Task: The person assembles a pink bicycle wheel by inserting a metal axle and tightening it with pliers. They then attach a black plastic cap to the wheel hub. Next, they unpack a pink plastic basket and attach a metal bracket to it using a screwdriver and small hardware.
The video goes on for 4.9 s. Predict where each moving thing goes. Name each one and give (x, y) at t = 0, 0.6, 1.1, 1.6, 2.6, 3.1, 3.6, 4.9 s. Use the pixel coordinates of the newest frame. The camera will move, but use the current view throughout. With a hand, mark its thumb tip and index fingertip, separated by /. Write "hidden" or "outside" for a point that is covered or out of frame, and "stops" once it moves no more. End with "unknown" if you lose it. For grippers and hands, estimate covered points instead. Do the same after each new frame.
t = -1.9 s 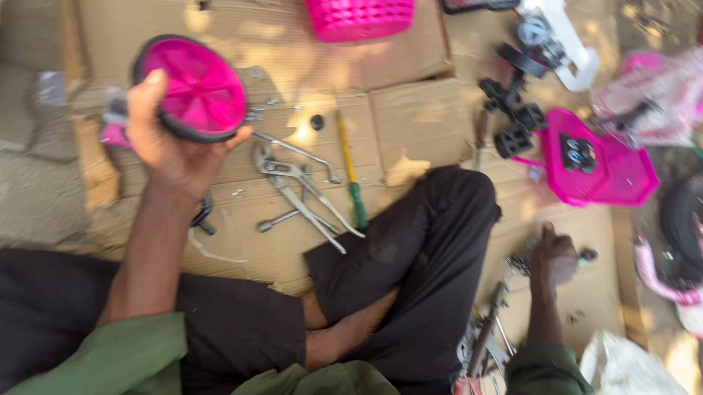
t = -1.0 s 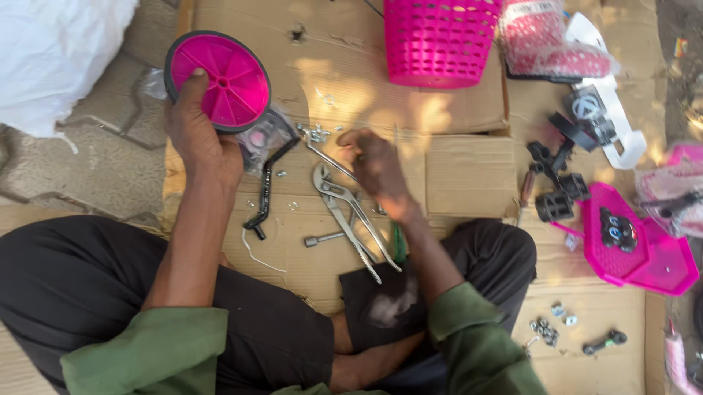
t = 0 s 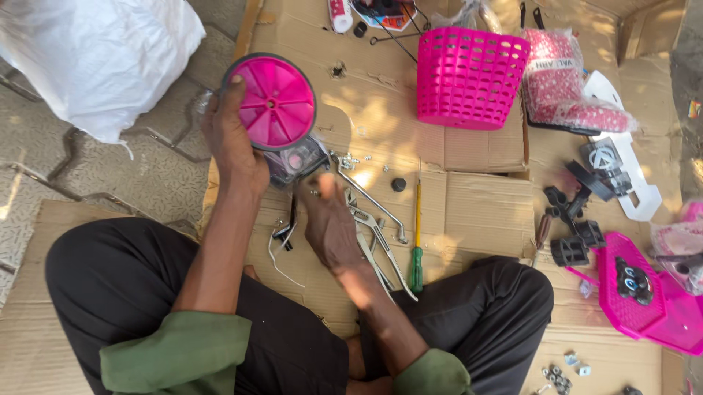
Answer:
pink wheel with black tire: (270, 102) (314, 117) (339, 132) (348, 142) (369, 111) (246, 50) (335, 104) (331, 95)
black metal bracket with axle: (294, 203) (379, 160) (359, 153) (358, 165) (382, 192) (252, 156) hidden hidden
left hand: (238, 81)/(240, 77) (297, 95)/(299, 96) (328, 121)/(330, 109) (348, 126)/(348, 123) (313, 112)/(375, 130) (250, 75)/(262, 78) (332, 139)/(331, 131) (333, 128)/(319, 98)
right hand: (307, 208)/(296, 188) (374, 179)/(382, 147) (359, 188)/(361, 160) (352, 197)/(355, 167) (398, 154)/(367, 154) (373, 135)/(375, 127) (396, 115)/(396, 117) (343, 111)/(352, 112)

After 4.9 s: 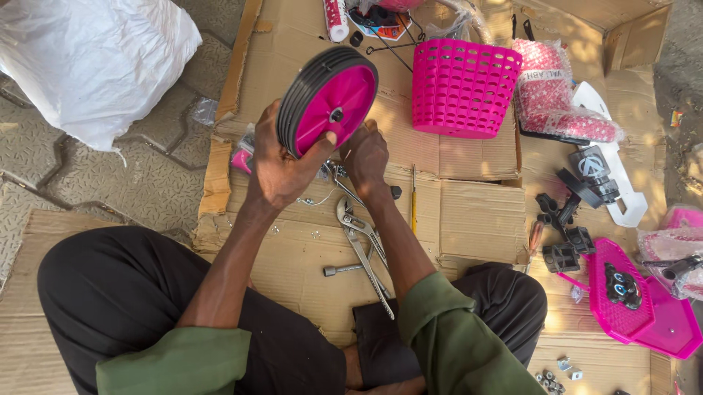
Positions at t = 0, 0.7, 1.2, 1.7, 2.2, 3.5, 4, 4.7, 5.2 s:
pink wheel with black tire: (328, 104) (352, 135) (357, 139) (360, 141) (350, 138) (306, 116) (297, 107) (308, 113) (317, 117)
silver groove-joint pliers: (360, 241) (360, 241) (360, 241) (360, 241) (360, 241) (384, 230) (339, 203) (338, 202) (354, 183)
small metal nut: hidden hidden (365, 149) (367, 152) (356, 146) (313, 123) (303, 114) (313, 123) (321, 127)
left hand: (331, 136)/(317, 106) (354, 158)/(350, 140) (357, 164)/(349, 149) (354, 166)/(352, 157) (350, 155)/(349, 146) (312, 118)/(307, 103) (301, 105)/(292, 84) (312, 114)/(301, 86) (314, 119)/(303, 91)
right hand: (339, 118)/(348, 120) (386, 144)/(391, 127) (383, 139)/(391, 135) (381, 144)/(388, 141) (367, 163)/(373, 140) (367, 254)/(357, 239) (332, 217)/(314, 214) (331, 212)/(317, 207) (352, 209)/(355, 202)

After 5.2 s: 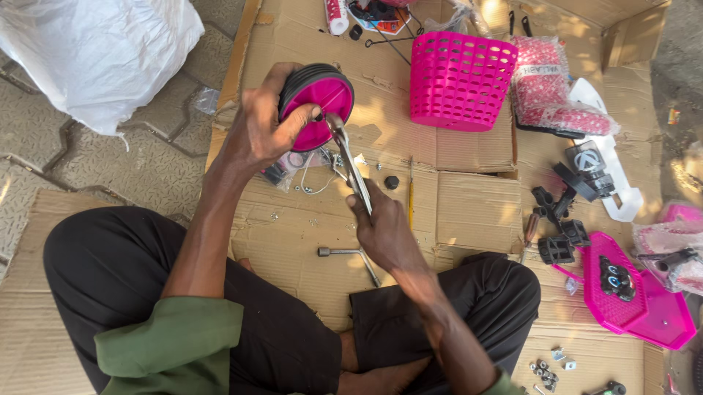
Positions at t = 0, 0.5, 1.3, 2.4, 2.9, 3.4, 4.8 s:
pink wheel with black tire: (316, 105) (316, 127) (319, 164) (309, 141) (315, 151) (319, 154) (320, 148)
black metal bracket with axle: hidden hidden (368, 150) (295, 45) (316, 51) (327, 60) (309, 64)
silver groove-joint pliers: (351, 170) (364, 166) (370, 188) (388, 232) (341, 224) (338, 232) (353, 236)
small metal nut: (320, 115) (320, 129) (321, 163) (314, 148) (320, 159) (325, 163) (327, 155)
left hand: (314, 107)/(303, 79) (296, 88)/(309, 91) (326, 134)/(348, 139) (306, 90)/(318, 80) (323, 94)/(334, 94) (330, 97)/(345, 97) (323, 89)/(332, 92)
right hand: (350, 197)/(353, 191) (401, 195)/(392, 154) (421, 215)/(398, 166) (374, 250)/(365, 223) (362, 244)/(321, 232) (363, 250)/(316, 236) (358, 252)/(325, 237)

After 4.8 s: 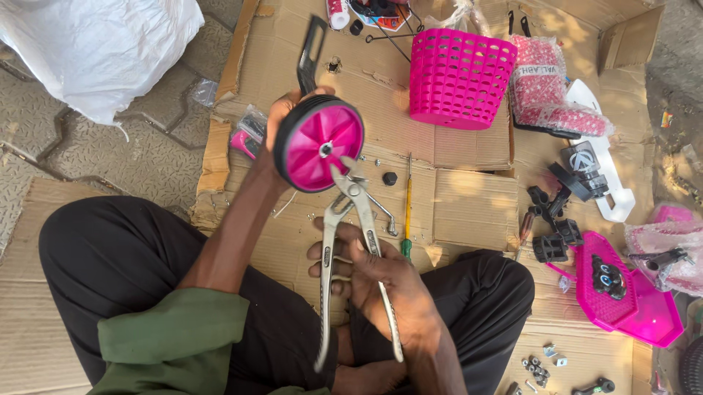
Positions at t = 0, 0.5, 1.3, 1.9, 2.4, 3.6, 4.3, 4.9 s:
pink wheel with black tire: (320, 143) (325, 161) (328, 175) (320, 145) (325, 155) (327, 155) (286, 109) (299, 118)
black metal bracket with axle: (310, 57) (344, 91) (361, 111) (336, 72) (348, 80) (345, 81) (272, 33) (297, 40)
silver groove-joint pliers: (351, 230) (365, 218) (371, 224) (386, 216) (356, 218) (352, 222) (342, 251) (341, 239)
black plastic hub cap: (389, 178) (389, 178) (389, 178) (389, 178) (389, 178) (389, 178) (389, 178) (369, 162)
small metal nut: (326, 149) (330, 168) (330, 184) (325, 150) (331, 163) (331, 165) (291, 111) (303, 122)
left hand: (324, 83)/(332, 86) (339, 118)/(350, 123) (360, 134)/(356, 147) (312, 93)/(331, 99) (348, 100)/(360, 104) (353, 108)/(358, 117) (262, 69)/(284, 58) (271, 56)/(308, 71)
right hand: (356, 247)/(323, 231) (355, 236)/(357, 242) (392, 246)/(375, 189) (373, 218)/(358, 206) (371, 223)/(333, 220) (348, 238)/(332, 220) (343, 270)/(351, 234) (383, 180)/(380, 166)

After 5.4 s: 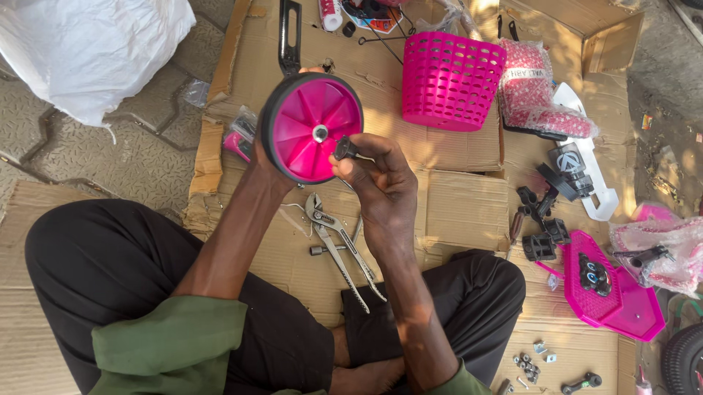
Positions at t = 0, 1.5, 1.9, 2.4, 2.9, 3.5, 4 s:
pink wheel with black tire: (313, 128) (322, 132) (325, 135) (330, 136) (334, 138) (334, 138) (339, 145)
black metal bracket with axle: (290, 39) (294, 44) (294, 46) (294, 49) (302, 53) (302, 58) (317, 59)
small metal nut: (320, 133) (328, 138) (332, 143) (338, 146) hidden hidden hidden
left hand: (292, 80)/(317, 68) (313, 73)/(325, 53) (316, 80)/(328, 52) (329, 82)/(326, 60) (333, 87)/(328, 67) (339, 87)/(327, 69) (330, 84)/(339, 87)
right hand: (342, 167)/(353, 143) (344, 161)/(354, 137) (345, 162)/(358, 139) (350, 164)/(360, 137) (345, 166)/(351, 149) (344, 162)/(348, 146) (344, 169)/(382, 129)

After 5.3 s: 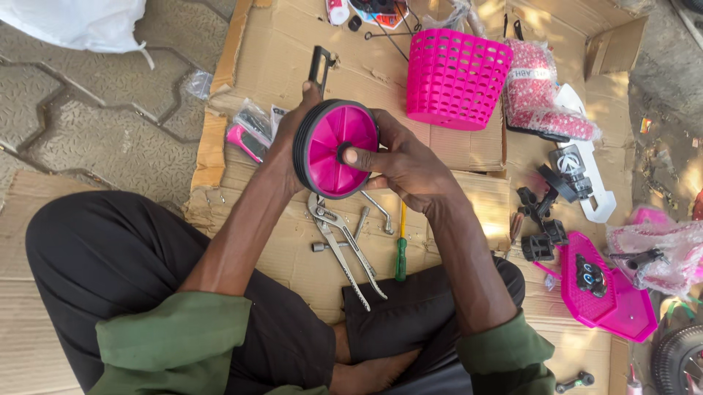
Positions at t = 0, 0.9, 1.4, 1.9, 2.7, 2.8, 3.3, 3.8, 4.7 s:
pink wheel with black tire: (336, 148) (333, 139) (329, 120) (326, 117) (330, 119) (330, 119) (331, 118) (338, 120) (332, 115)
black metal bracket with axle: (319, 71) (330, 69) (307, 49) (311, 46) (309, 32) (308, 31) (304, 29) (301, 35) (301, 52)
black plastic hub cap: (344, 153) (340, 143) (340, 124) (364, 117) (360, 123) (360, 123) (358, 124) (353, 130) (347, 115)
left hand: (309, 78)/(353, 108) (313, 80)/(366, 108) (299, 65)/(347, 82) (292, 54)/(346, 76) (294, 58)/(349, 69) (294, 58)/(348, 70) (296, 61)/(350, 72) (321, 73)/(352, 83) (292, 65)/(348, 77)
right hand: (345, 154)/(345, 122) (340, 147)/(346, 111) (335, 150)/(364, 99) (364, 134)/(368, 103) (360, 140)/(363, 113) (360, 140)/(364, 111) (360, 141)/(363, 113) (355, 144)/(357, 116) (343, 132)/(350, 82)

